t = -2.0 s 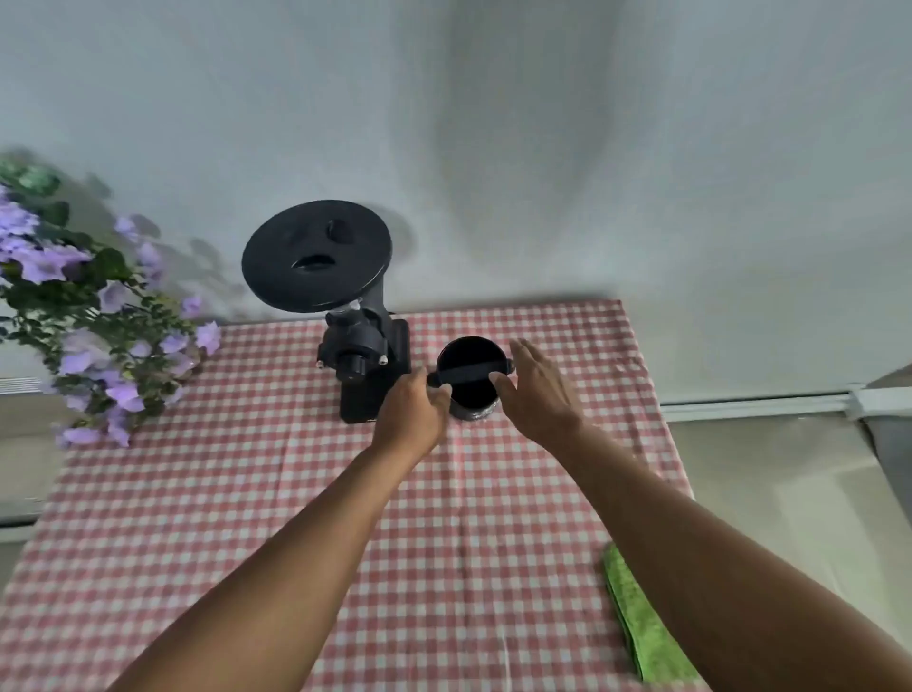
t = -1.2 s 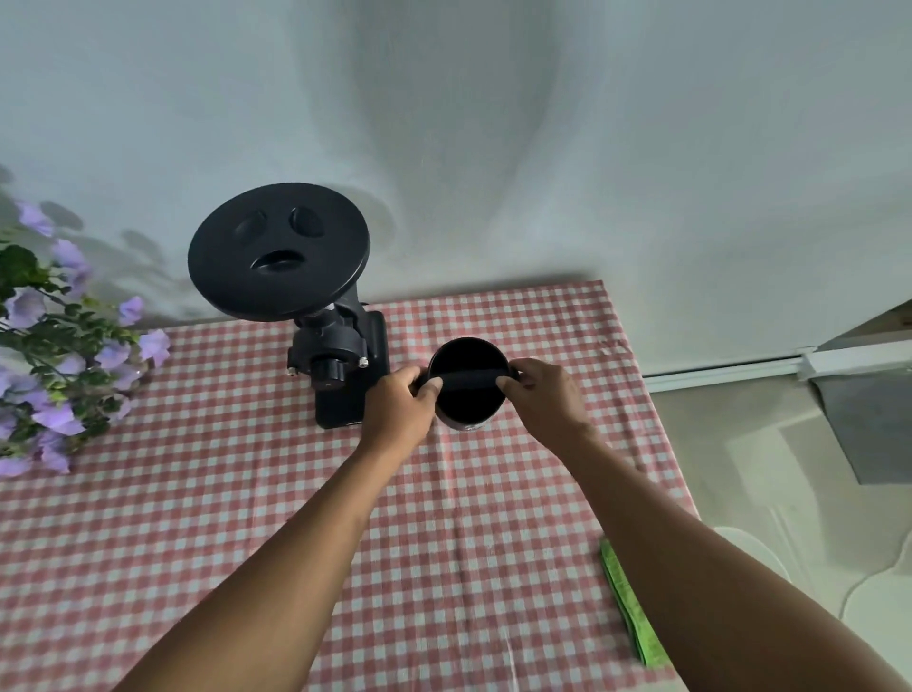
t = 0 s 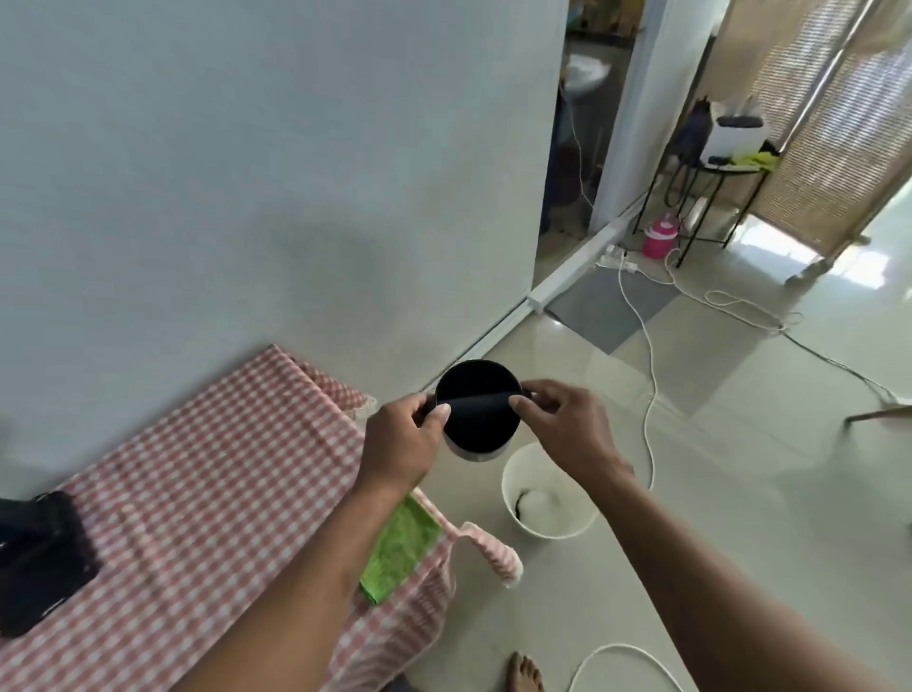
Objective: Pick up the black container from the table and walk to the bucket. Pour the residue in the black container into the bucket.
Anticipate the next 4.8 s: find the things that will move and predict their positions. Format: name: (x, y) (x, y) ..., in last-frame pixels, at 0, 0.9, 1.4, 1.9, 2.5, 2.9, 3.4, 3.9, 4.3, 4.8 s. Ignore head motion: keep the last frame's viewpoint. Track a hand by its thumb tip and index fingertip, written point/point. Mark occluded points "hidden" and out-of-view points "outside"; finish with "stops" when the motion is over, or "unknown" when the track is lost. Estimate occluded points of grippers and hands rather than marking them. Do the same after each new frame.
black container with crossbar: (477, 408) (598, 392) (613, 401) (588, 431) (550, 474) (546, 472) (555, 464) stops
left hand: (444, 404)/(442, 412) (579, 365)/(571, 380) (591, 389)/(590, 407) (572, 431)/(573, 438) (549, 478)/(540, 483) (555, 476)/(541, 478) (561, 485)/(538, 452) (564, 488)/(543, 452) (567, 485)/(544, 449) (560, 486)/(543, 447)
right hand: (517, 397)/(514, 390) (637, 391)/(635, 385) (635, 378)/(636, 370) (608, 415)/(608, 415) (598, 505)/(598, 510) stops

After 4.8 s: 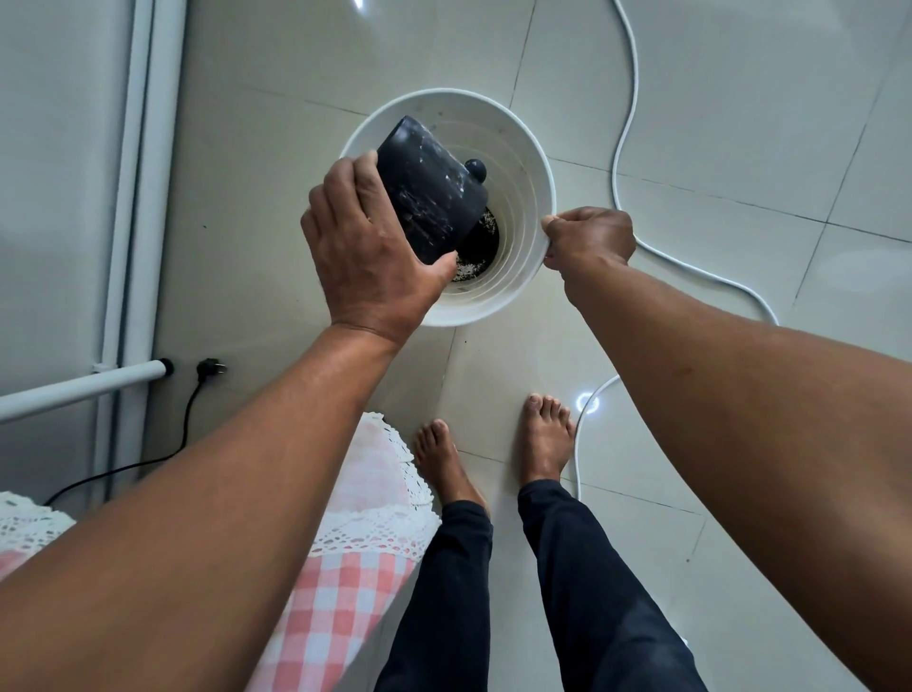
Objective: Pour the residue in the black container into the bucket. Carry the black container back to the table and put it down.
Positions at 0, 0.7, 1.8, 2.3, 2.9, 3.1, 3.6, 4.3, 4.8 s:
black container with crossbar: (430, 190) (423, 169) outside hidden hidden hidden hidden hidden hidden
left hand: (448, 248)/(358, 166) (441, 236)/(350, 148) outside/(111, 87) unknown
right hand: (545, 223)/(550, 232) (542, 224)/(547, 234) outside unknown

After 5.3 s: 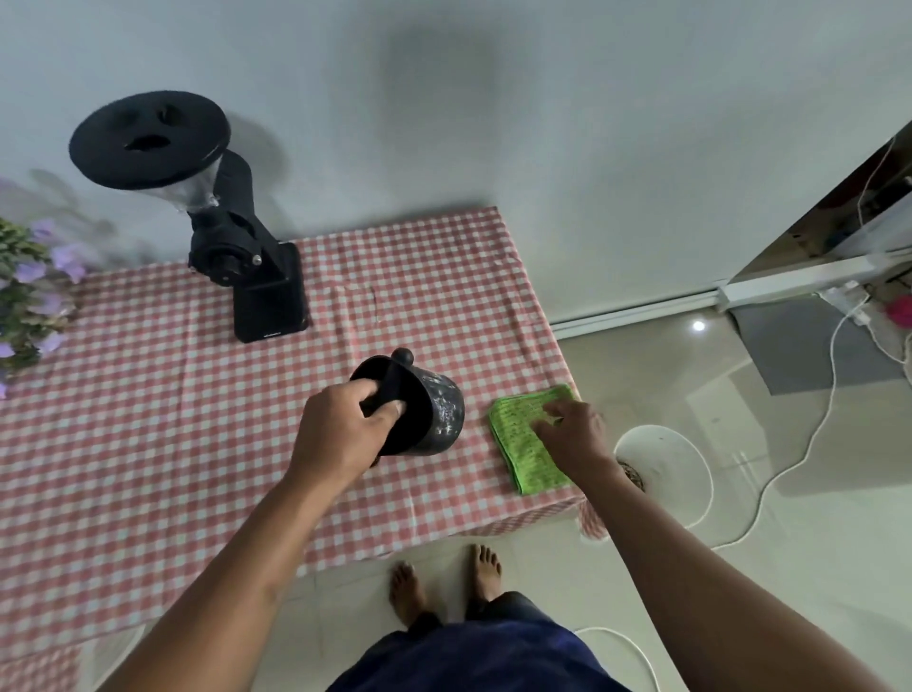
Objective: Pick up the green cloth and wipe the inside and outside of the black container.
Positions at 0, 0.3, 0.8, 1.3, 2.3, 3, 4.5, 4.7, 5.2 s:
black container with crossbar: (409, 408) (412, 402) (416, 409) (394, 387) (370, 343) (342, 334) (340, 322) (375, 338) (358, 334)
green cloth: (533, 438) (542, 434) (547, 415) (449, 386) (395, 308) (372, 304) (370, 298) (418, 310) (387, 303)
left hand: (395, 399)/(387, 396) (395, 394)/(396, 400) (397, 401)/(394, 401) (388, 366)/(395, 383) (352, 328)/(360, 319) (338, 323)/(345, 299) (330, 313)/(342, 294) (344, 332)/(345, 295) (323, 325)/(344, 292)
right hand: (530, 427)/(539, 416) (506, 476)/(521, 431) (537, 431)/(538, 435) (437, 427)/(439, 409) (408, 318)/(397, 294) (379, 318)/(370, 296) (371, 317)/(363, 289) (405, 263)/(389, 294) (391, 293)/(373, 279)

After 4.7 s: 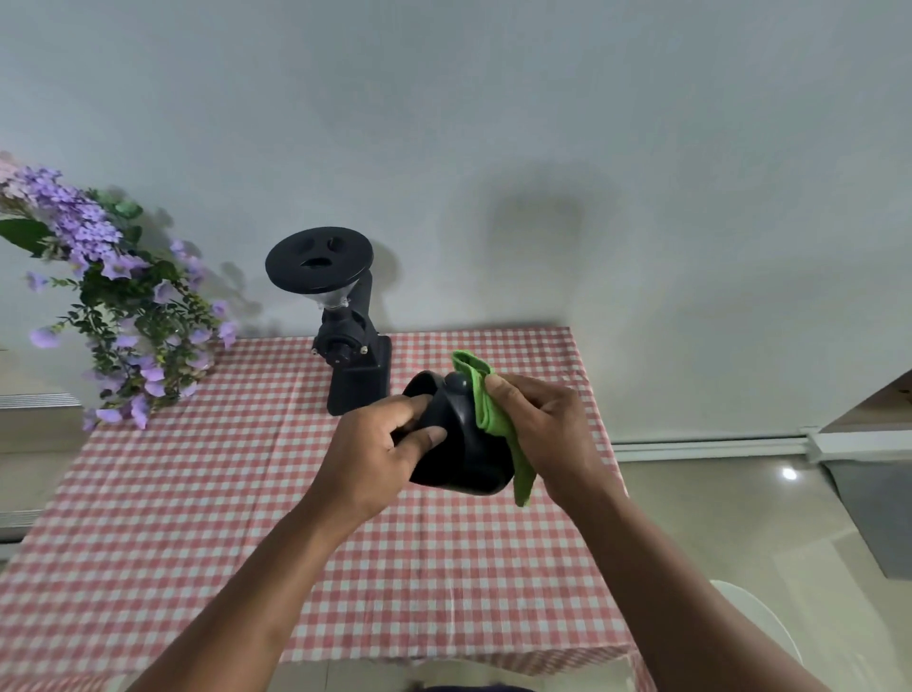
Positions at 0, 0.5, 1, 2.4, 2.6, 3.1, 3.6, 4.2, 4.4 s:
black container with crossbar: (457, 435) (445, 430) (443, 427) (450, 394) (443, 387) (452, 394) (453, 394) (457, 392) (441, 408)
green cloth: (496, 417) (470, 406) (470, 402) (491, 391) (481, 373) (459, 344) (468, 366) (495, 381) (465, 391)
left hand: (434, 426)/(440, 396) (420, 418)/(440, 393) (414, 408)/(433, 383) (415, 381)/(426, 364) (431, 385)/(428, 365) (438, 393)/(452, 382) (448, 400)/(459, 385) (439, 397)/(449, 370) (431, 399)/(449, 384)
right hand: (494, 379)/(478, 402) (479, 401)/(466, 387) (479, 421)/(467, 390) (496, 402)/(487, 369) (471, 419)/(460, 393) (469, 338)/(453, 312) (485, 343)/(474, 310) (504, 361)/(492, 331) (450, 432)/(450, 382)

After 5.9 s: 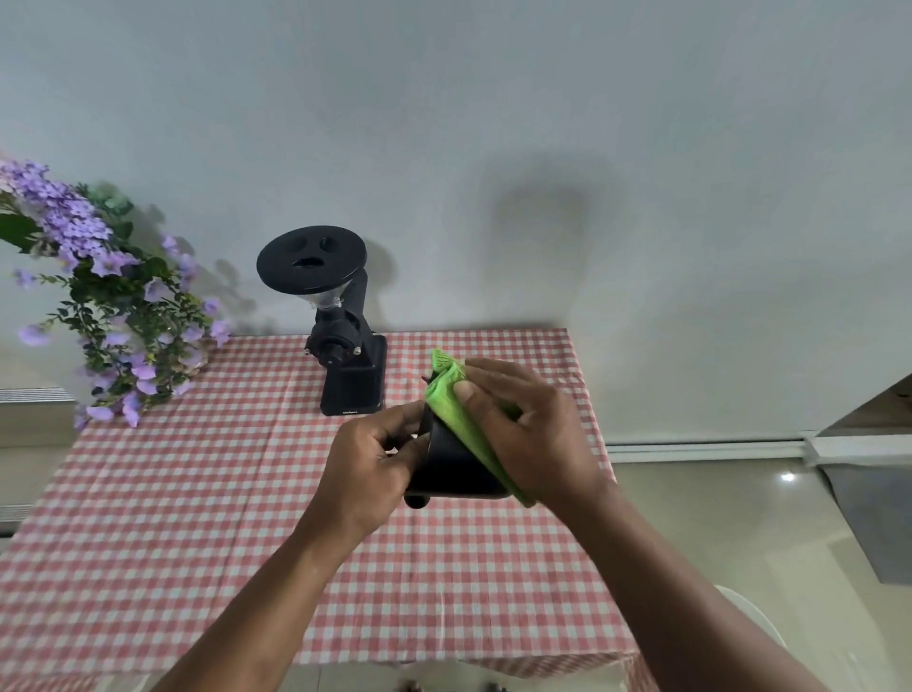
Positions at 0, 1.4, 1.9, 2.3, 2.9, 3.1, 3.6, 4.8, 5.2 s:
black container with crossbar: (459, 449) (454, 440) (440, 456) (452, 455) (445, 423) (458, 433) (466, 414) (465, 420) (483, 419)
green cloth: (465, 415) (486, 408) (438, 403) (468, 419) (481, 408) (503, 419) (516, 406) (505, 408) (534, 413)
left hand: (429, 433)/(452, 411) (435, 442)/(448, 393) (424, 436)/(455, 416) (436, 447)/(454, 404) (428, 426)/(448, 383) (437, 434)/(456, 385) (433, 410)/(449, 372) (459, 432)/(468, 387) (451, 407)/(441, 375)
right hand: (463, 386)/(456, 369) (487, 364)/(477, 364) (455, 405)/(444, 385) (486, 401)/(475, 380) (490, 429)/(488, 388) (511, 386)/(494, 369) (518, 377)/(504, 353) (488, 401)/(486, 392) (517, 396)/(518, 406)

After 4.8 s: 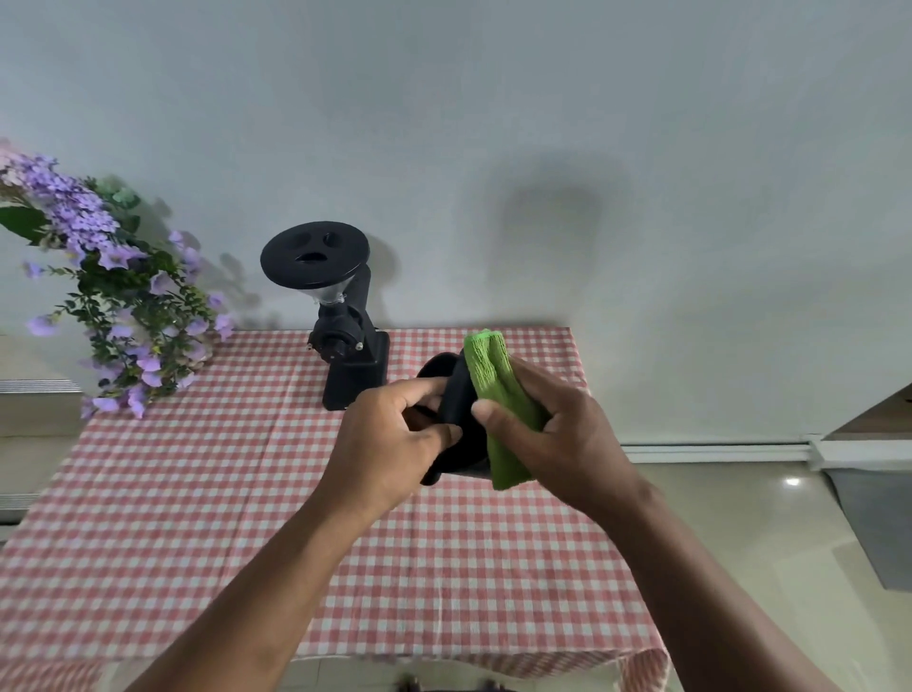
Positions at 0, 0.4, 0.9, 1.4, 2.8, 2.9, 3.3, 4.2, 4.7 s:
black container with crossbar: (462, 417) (480, 415) (469, 398) (448, 417) (446, 433) (452, 432) (435, 421) (443, 418) (451, 414)
green cloth: (502, 405) (531, 410) (534, 401) (461, 381) (453, 426) (464, 422) (460, 415) (494, 395) (517, 424)
left hand: (456, 428)/(466, 384) (448, 404)/(439, 372) (427, 401)/(440, 403) (423, 398)/(440, 407) (419, 397)/(433, 415) (422, 398)/(436, 416) (401, 396)/(418, 417) stops
right hand: (485, 397)/(484, 389) (515, 393)/(515, 404) (527, 382)/(538, 428) (453, 416)/(456, 377) (438, 425)/(465, 428) (448, 409)/(469, 421) (479, 436)/(468, 408) (508, 402)/(510, 383) (519, 421)/(510, 436)

